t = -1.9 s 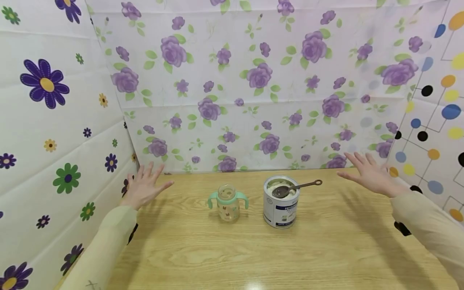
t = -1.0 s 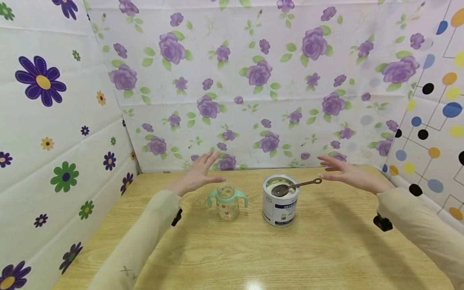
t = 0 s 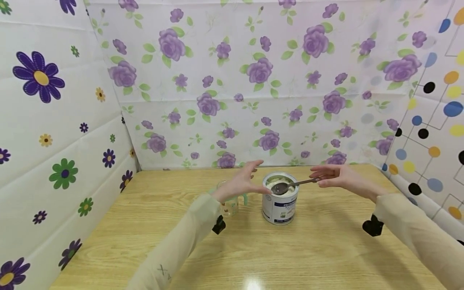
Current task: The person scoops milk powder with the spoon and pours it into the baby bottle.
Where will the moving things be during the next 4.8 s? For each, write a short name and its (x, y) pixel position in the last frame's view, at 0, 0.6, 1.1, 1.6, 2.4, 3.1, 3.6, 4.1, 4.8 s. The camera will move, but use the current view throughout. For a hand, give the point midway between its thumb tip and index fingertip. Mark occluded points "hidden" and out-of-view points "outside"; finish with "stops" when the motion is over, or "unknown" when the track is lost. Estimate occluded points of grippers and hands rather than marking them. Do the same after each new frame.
dark brown long-handled spoon: (294, 184) (294, 183) (294, 181) (293, 178) (287, 174) (289, 171) (287, 175) (288, 178) (291, 177)
left hand: (263, 174) (267, 180) (269, 182) (272, 184) stops
right hand: (311, 174) (309, 178) (306, 173) (303, 168) (291, 162) (290, 165) (288, 168) (289, 169) (297, 166)

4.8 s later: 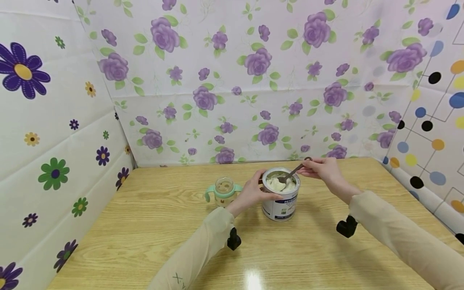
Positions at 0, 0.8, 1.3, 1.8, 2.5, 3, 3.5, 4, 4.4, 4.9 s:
dark brown long-handled spoon: (291, 173) (293, 167) (292, 169) (292, 170) (294, 168) (294, 169) (295, 168) (298, 165) (299, 164) (297, 160)
left hand: (272, 182) (273, 182) (272, 182) (272, 182) (273, 181) (271, 181) (271, 181) (269, 175) (258, 167) (238, 161)
right hand: (297, 162) (302, 158) (301, 158) (300, 159) (303, 158) (303, 158) (304, 157) (306, 156) stops

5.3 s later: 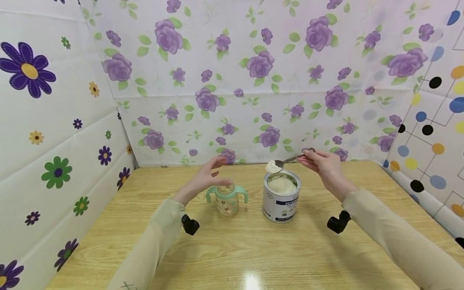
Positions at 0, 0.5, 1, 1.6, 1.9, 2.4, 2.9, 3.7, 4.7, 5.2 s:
dark brown long-handled spoon: (289, 160) (273, 155) (258, 157) (248, 163) (247, 164) (241, 166) (239, 168) (235, 172) (235, 177) (235, 178)
left hand: (227, 168) (220, 181) (220, 186) (223, 188) stops
right hand: (299, 151) (284, 146) (268, 148) (258, 153) (254, 154) (248, 155) (245, 157) (241, 160) (240, 168) (240, 171)

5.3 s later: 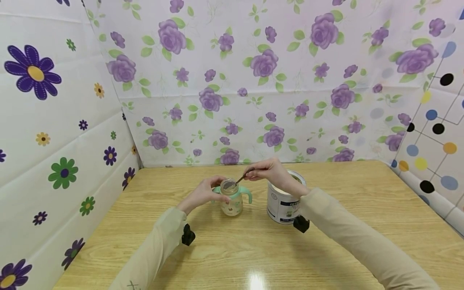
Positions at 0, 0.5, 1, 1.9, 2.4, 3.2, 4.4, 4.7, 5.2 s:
dark brown long-handled spoon: (239, 179) (239, 178) (239, 177) (241, 168) (249, 161) (262, 155) (292, 155) (298, 159) (298, 168)
left hand: (228, 189) (228, 188) (228, 189) (228, 189) (227, 188) (226, 184) (251, 172) (259, 174) (270, 179)
right hand: (244, 171) (244, 171) (244, 169) (248, 159) (258, 152) (272, 148) (302, 147) (308, 150) (306, 158)

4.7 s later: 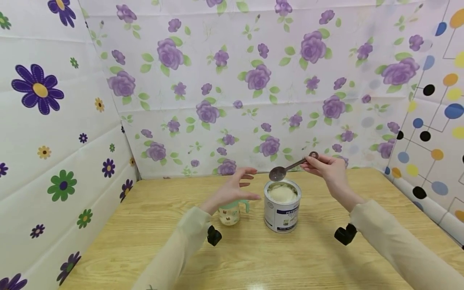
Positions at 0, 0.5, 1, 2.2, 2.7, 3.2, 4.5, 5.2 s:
dark brown long-handled spoon: (292, 166) (293, 175) (292, 179) (285, 187) (288, 186) (293, 182) stops
left hand: (255, 182) (266, 186) (270, 190) stops
right hand: (301, 157) (300, 166) (298, 170) (288, 177) (291, 178) (299, 172) stops

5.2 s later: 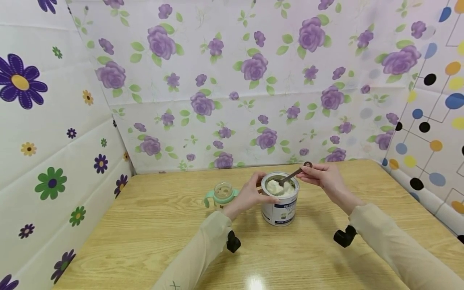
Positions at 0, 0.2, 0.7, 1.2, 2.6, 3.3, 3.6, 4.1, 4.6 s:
dark brown long-handled spoon: (290, 176) (290, 175) (289, 176) (290, 176) (293, 171) (294, 170) (295, 168) (291, 161) (277, 157)
left hand: (270, 185) (269, 185) (270, 185) (270, 184) (269, 185) (266, 183) (259, 175) (244, 166) (226, 166)
right hand: (297, 167) (298, 167) (297, 168) (298, 167) (302, 164) (304, 162) (304, 160) (301, 154) (287, 150)

